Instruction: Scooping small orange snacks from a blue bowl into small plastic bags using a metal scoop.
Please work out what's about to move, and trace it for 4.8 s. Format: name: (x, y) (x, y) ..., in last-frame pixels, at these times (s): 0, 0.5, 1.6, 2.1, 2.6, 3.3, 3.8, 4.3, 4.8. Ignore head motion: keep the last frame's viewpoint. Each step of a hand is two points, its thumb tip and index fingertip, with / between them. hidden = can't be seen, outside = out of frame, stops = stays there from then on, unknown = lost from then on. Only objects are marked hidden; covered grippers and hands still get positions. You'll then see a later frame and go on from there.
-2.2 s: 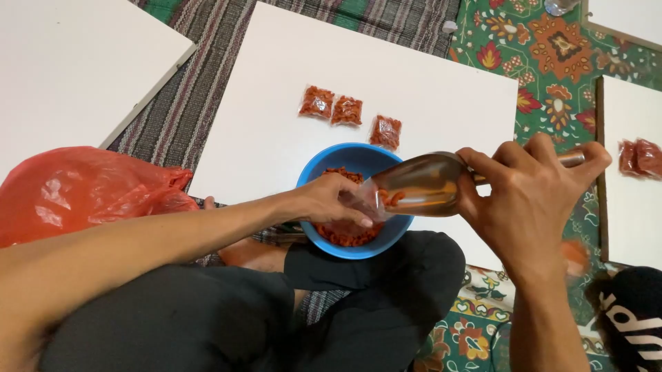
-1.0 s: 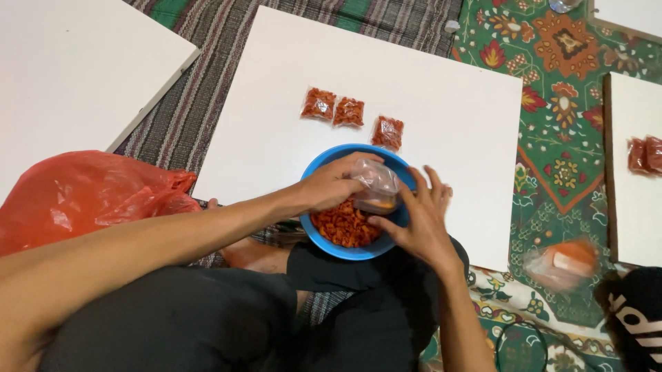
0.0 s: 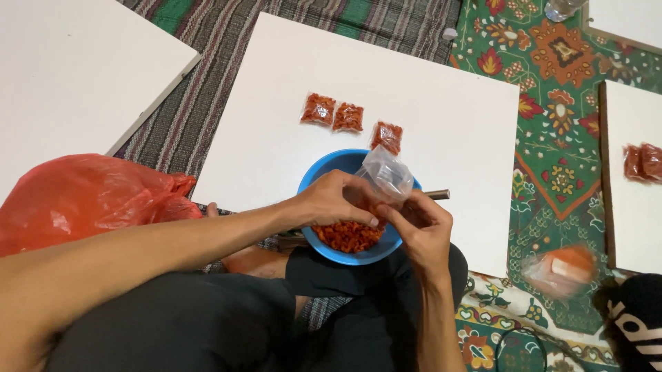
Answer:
small clear plastic bag: (379, 183) (382, 188) (382, 187) (371, 193) (384, 205) (397, 225) (405, 218) (391, 208) (387, 212)
left hand: (379, 225)/(378, 207) (380, 223)/(384, 211) (395, 222)/(382, 209) (372, 215)/(367, 218) (373, 212)/(377, 226) (380, 234)/(396, 231) (401, 247)/(406, 229) (370, 221)/(367, 229) (380, 223)/(367, 228)
right hand: (374, 212)/(385, 198) (384, 207)/(389, 201) (386, 213)/(396, 212) (387, 213)/(413, 170) (395, 225)/(405, 188) (449, 219)/(462, 197) (434, 213)/(436, 197) (426, 203)/(430, 187) (391, 225)/(391, 221)

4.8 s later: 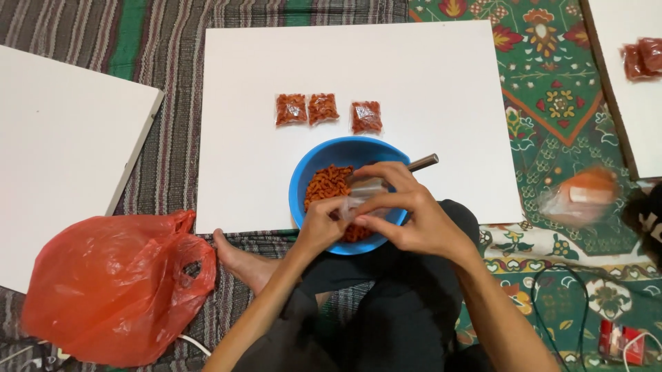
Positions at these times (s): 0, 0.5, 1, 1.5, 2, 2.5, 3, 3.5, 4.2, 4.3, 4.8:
metal scoop: (374, 181) (374, 181) (374, 181) (374, 181) (374, 181) (374, 181) (370, 162) (369, 183) (388, 186) (402, 175) (407, 155)
small clear plastic bag: (359, 204) (360, 208) (358, 216) (358, 221) (354, 213) (351, 216) (305, 198) (306, 197) (308, 210) (322, 197) (348, 215)
left hand: (361, 214)/(350, 222) (360, 218)/(348, 223) (351, 216)/(356, 218) (349, 220)/(360, 213) (351, 216)/(362, 203) (343, 209)/(353, 203) (313, 195)/(319, 189) (319, 196)/(320, 192) (321, 202)/(323, 197) (328, 211)/(322, 214) (348, 239)/(352, 221)
right hand: (357, 221)/(356, 217) (365, 201)/(355, 196) (365, 215)/(355, 207) (367, 214)/(365, 210) (368, 200)/(363, 198) (365, 194)/(363, 182) (382, 160)/(374, 149) (377, 177)/(375, 168) (405, 171)/(401, 166) (421, 160)/(416, 153) (423, 134)/(412, 119)

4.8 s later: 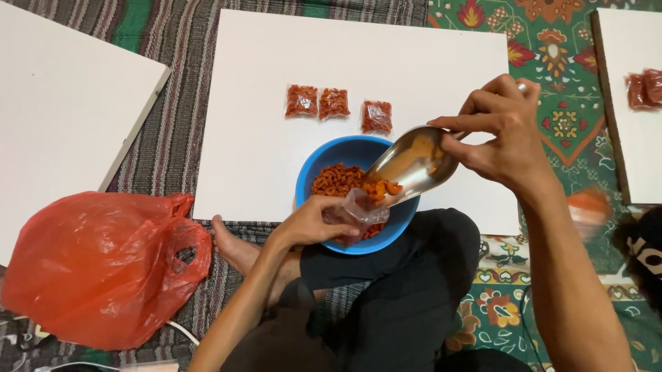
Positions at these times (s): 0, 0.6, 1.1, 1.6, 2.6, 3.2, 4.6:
metal scoop: (424, 157) (409, 169) (388, 181) (395, 181) stops
small clear plastic bag: (355, 211) (358, 211) (342, 187) (368, 181) (372, 180) (365, 182) (346, 191)
left hand: (353, 235)/(357, 218) (355, 215)/(363, 194) (338, 188)/(346, 185) (356, 203)/(342, 150) (340, 184)/(341, 178) (353, 204)/(342, 174) (338, 191)/(343, 181)
right hand: (441, 138)/(432, 121) (412, 149)/(405, 135) (403, 184)/(402, 165) (356, 187)/(364, 182) (361, 196)/(367, 189) (355, 221)/(364, 189) (370, 191)/(357, 186)

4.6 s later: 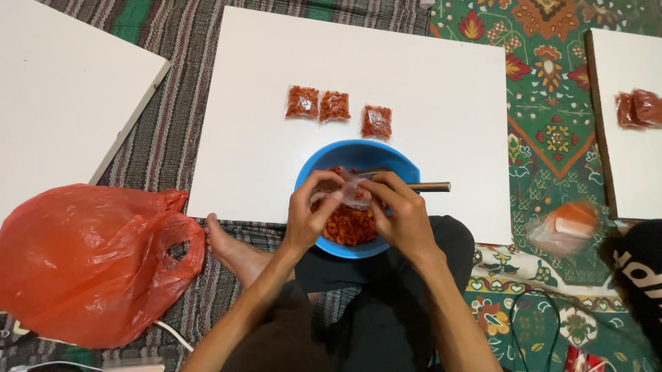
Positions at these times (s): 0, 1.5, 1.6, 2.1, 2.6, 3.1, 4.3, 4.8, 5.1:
metal scoop: (389, 181) (364, 187) (364, 186) (414, 179) (415, 184) (415, 186) (377, 179) stops
small clear plastic bag: (348, 192) (314, 200) (312, 201) (314, 199) (341, 203) (349, 208) (358, 197) stops
left hand: (340, 191)/(344, 181) (300, 201)/(288, 195) (294, 202)/(283, 196) (301, 203)/(302, 186) (333, 199)/(349, 184) (341, 216)/(359, 196) (348, 202)/(340, 163) (352, 191)/(346, 197) (342, 185)/(339, 186)
right hand: (372, 193)/(360, 188) (377, 180)/(380, 175) (377, 177)/(381, 175) (436, 177)/(437, 166) (439, 172)/(435, 157) (439, 164)/(433, 155) (374, 192)/(375, 187) (372, 196)/(373, 196) (364, 203)/(374, 186)

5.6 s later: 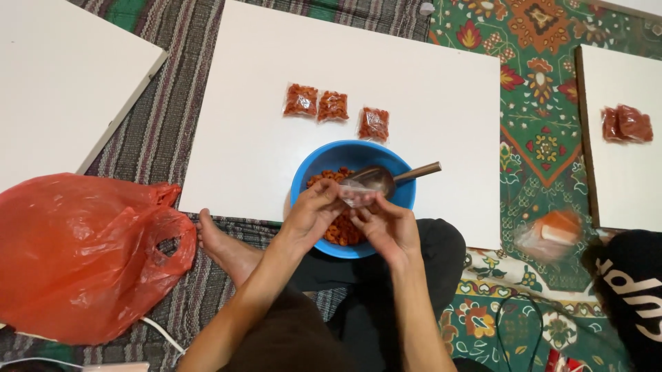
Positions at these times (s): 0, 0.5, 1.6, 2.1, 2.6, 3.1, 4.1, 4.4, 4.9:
metal scoop: (381, 180) (381, 180) (381, 180) (371, 168) (357, 188) (384, 183) (425, 182) (417, 176) (384, 181)
small clear plastic bag: (354, 194) (351, 209) (345, 186) (300, 185) (301, 186) (300, 186) (323, 185) (334, 195) (338, 197)
left hand: (337, 183)/(335, 188) (343, 196)/(347, 188) (328, 181)/(333, 177) (286, 176)/(291, 186) (285, 179)/(283, 190) (283, 173)/(285, 182) (317, 182)/(315, 182) (326, 195)/(332, 182) (325, 200)/(338, 195)
right hand: (377, 195)/(376, 194) (360, 199)/(362, 196) (415, 169)/(422, 158) (384, 169)/(384, 155) (374, 183)/(372, 175) (404, 181)/(407, 173) (452, 184)/(457, 170) (450, 172)/(458, 152) (428, 165)/(432, 147)

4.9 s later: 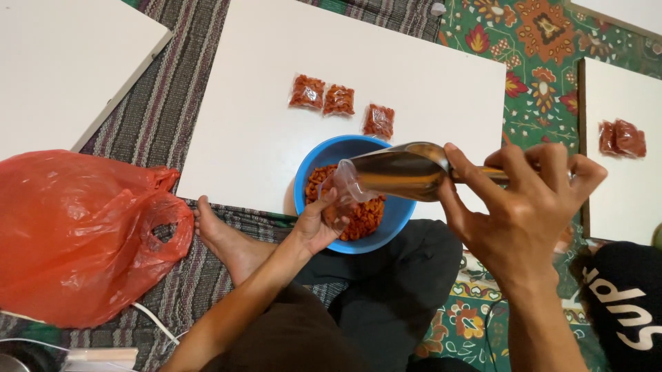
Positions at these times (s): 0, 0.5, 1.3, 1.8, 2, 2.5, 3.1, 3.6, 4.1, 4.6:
metal scoop: (419, 172) (386, 197) (380, 192) (380, 192) (380, 192) (380, 192) (380, 192) (381, 194) (380, 186) (383, 187)
small clear plastic bag: (344, 189) (346, 194) (359, 201) (357, 201) (359, 203) (360, 203) (355, 205) (319, 194) stops
left hand: (332, 191)/(344, 187) (339, 193)/(335, 195) (343, 194)/(357, 186) (346, 193)/(352, 190) (346, 193)/(353, 188) (346, 194)/(355, 184) (345, 194)/(357, 185) (304, 180)/(314, 177) (302, 182)/(308, 183) (301, 178)/(308, 183)
right hand: (445, 161)/(453, 143) (399, 201)/(408, 185) (373, 194)/(373, 193) (363, 209)/(368, 197) (385, 198)/(385, 182) (387, 198)/(403, 179) (371, 219)/(370, 191) (396, 194)/(402, 179) (391, 178)/(390, 172) (396, 176)/(389, 169)

